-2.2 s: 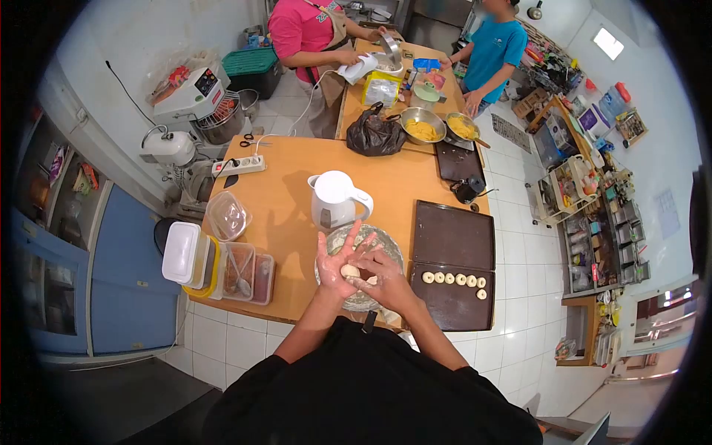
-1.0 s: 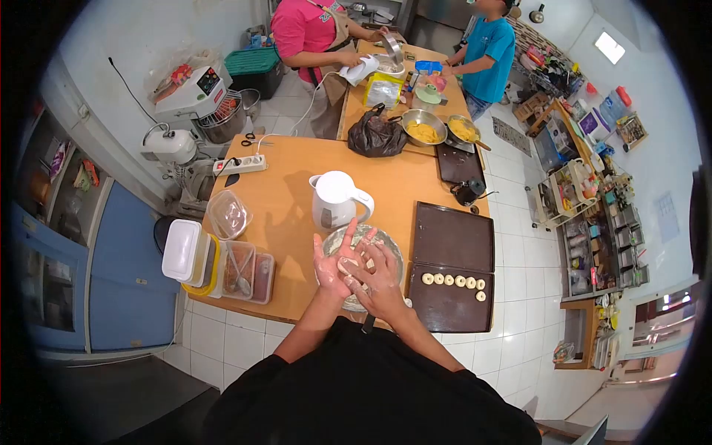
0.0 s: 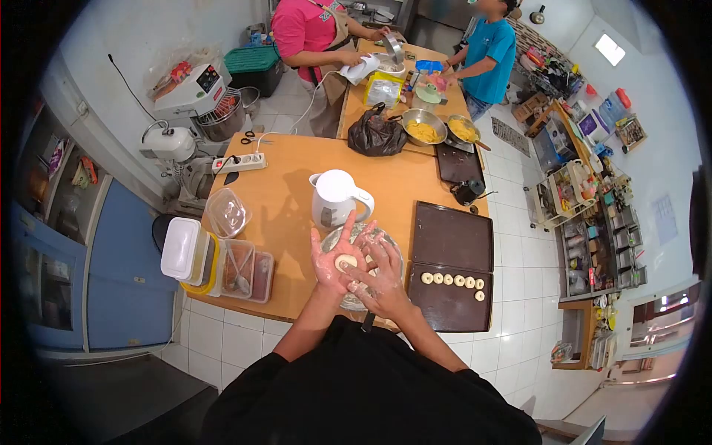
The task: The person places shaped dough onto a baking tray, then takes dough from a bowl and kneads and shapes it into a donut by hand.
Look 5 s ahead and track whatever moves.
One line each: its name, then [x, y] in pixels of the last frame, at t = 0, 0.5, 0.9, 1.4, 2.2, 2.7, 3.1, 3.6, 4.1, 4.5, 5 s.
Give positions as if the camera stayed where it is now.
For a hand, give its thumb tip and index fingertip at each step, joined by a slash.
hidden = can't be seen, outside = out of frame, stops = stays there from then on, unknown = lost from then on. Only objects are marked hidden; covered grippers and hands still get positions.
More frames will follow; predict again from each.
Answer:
small round dough piece: [346, 263] [347, 264] [351, 267] [355, 271] [349, 264] [350, 265] [357, 272] [361, 272] [358, 268] [357, 269] [347, 268]
left hand: [310, 227]/[355, 211] [315, 226]/[360, 212] [319, 228]/[367, 218] [326, 228]/[379, 229] [305, 235]/[346, 214] [305, 234]/[346, 213] [324, 232]/[371, 226] [329, 232]/[376, 230] [325, 232]/[372, 224] [326, 231]/[374, 226] [315, 230]/[363, 218]
right hand: [354, 283]/[349, 265] [357, 279]/[350, 263] [356, 280]/[352, 254] [360, 285]/[352, 262] [351, 275]/[359, 251] [346, 276]/[354, 250] [364, 286]/[356, 260] [359, 281]/[359, 260] [357, 276]/[363, 255] [356, 281]/[356, 254] [345, 289]/[347, 262]

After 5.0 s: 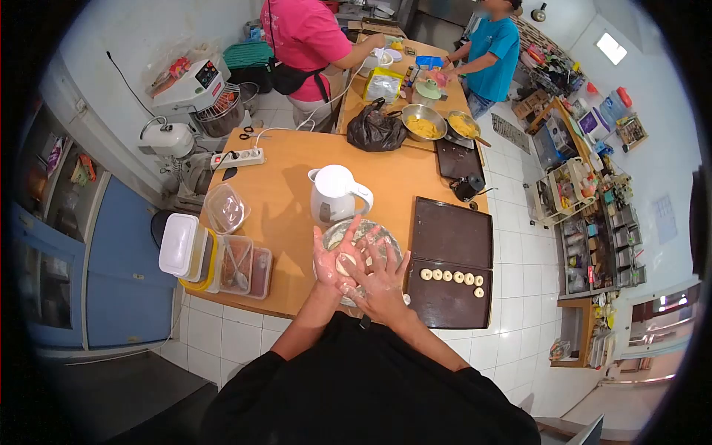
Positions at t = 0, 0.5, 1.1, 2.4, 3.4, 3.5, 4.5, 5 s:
small round dough piece: [345, 264] [343, 260] [339, 262] [348, 264] [362, 285] [367, 287] [371, 268] [374, 270]
left hand: [313, 226]/[362, 214] [303, 226]/[349, 206] [301, 226]/[349, 206] [314, 227]/[359, 215] [337, 239]/[390, 244] [339, 241]/[392, 242] [326, 237]/[372, 211] [329, 237]/[374, 214]
right hand: [343, 285]/[345, 258] [367, 273]/[352, 243] [342, 288]/[349, 245] [345, 293]/[346, 258] [365, 297]/[359, 273] [367, 296]/[361, 275] [367, 270]/[372, 253] [370, 271]/[373, 261]

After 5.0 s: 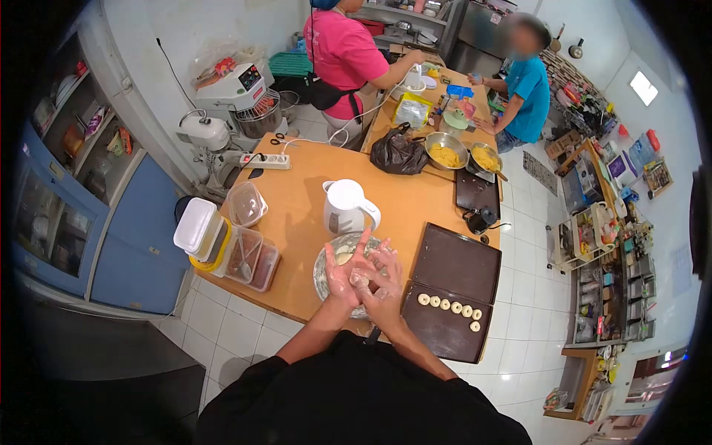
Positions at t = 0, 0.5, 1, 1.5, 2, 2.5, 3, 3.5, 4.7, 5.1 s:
small round dough piece: [359, 278] [346, 280] [344, 276] [348, 277] [351, 281] [350, 281] [347, 278] [350, 277] stops
left hand: [324, 241]/[371, 227] [314, 247]/[358, 231] [311, 244]/[353, 228] [315, 240]/[358, 226] [321, 242]/[366, 231] [320, 242]/[366, 230] [316, 242]/[361, 227] [319, 239]/[365, 226] [323, 241]/[369, 232] [327, 239]/[371, 230]
right hand: [354, 278]/[359, 269] [398, 260]/[400, 252] [375, 276]/[374, 267] [352, 286]/[355, 266] [347, 287]/[352, 268] [351, 290]/[355, 270] [349, 296]/[351, 273] [348, 303]/[348, 279] [354, 289]/[356, 272] [356, 289]/[357, 271]

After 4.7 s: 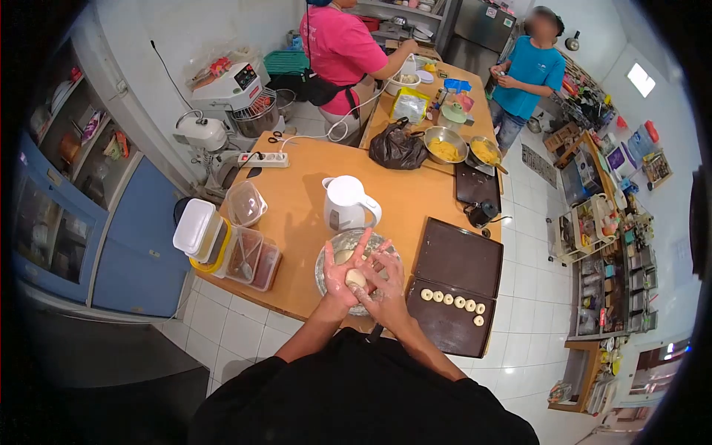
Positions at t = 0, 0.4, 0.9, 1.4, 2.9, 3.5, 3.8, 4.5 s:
right hand: [356, 286]/[358, 269] [359, 286]/[359, 268] [353, 292]/[357, 269] [356, 294]/[356, 271] [361, 295]/[364, 269] [359, 298]/[356, 277] [366, 297]/[365, 277] [361, 302]/[363, 279]

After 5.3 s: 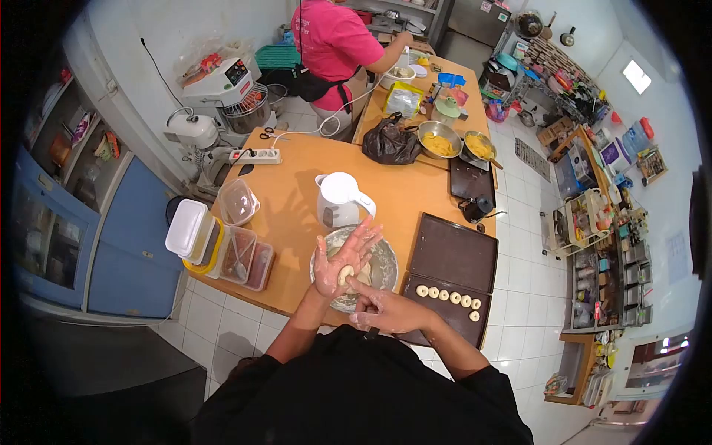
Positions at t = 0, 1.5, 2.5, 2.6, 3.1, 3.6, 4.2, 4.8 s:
small round dough piece: [346, 274] [347, 279] [336, 279] [339, 282] [360, 266] [358, 268] [358, 265] [358, 261]
left hand: [314, 234]/[370, 216] [315, 237]/[368, 227] [311, 234]/[356, 228] [315, 235]/[357, 231] [358, 268]/[358, 261] [353, 271]/[351, 263] [351, 264]/[355, 259] [354, 263]/[355, 254]
right hand: [356, 314]/[349, 275] [362, 305]/[354, 283] [341, 282]/[344, 268] [343, 284]/[347, 273] [363, 267]/[361, 260] [365, 267]/[367, 254] [366, 263]/[362, 251] [365, 257]/[365, 244]

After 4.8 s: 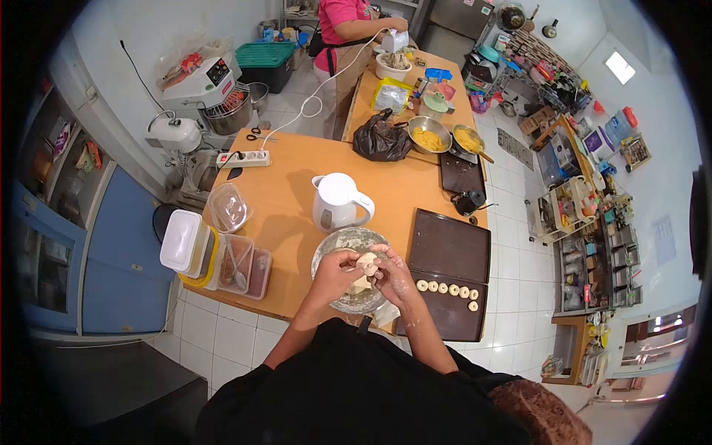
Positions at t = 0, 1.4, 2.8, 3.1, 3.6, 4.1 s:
left hand: [363, 267]/[363, 257] [356, 260]/[354, 245] [359, 264]/[355, 245] [355, 260]/[350, 244] stops
right hand: [375, 260]/[373, 246] [363, 262]/[370, 244] [362, 262]/[368, 247] [361, 262]/[367, 248] [359, 266]/[360, 258] [365, 258]/[362, 248]

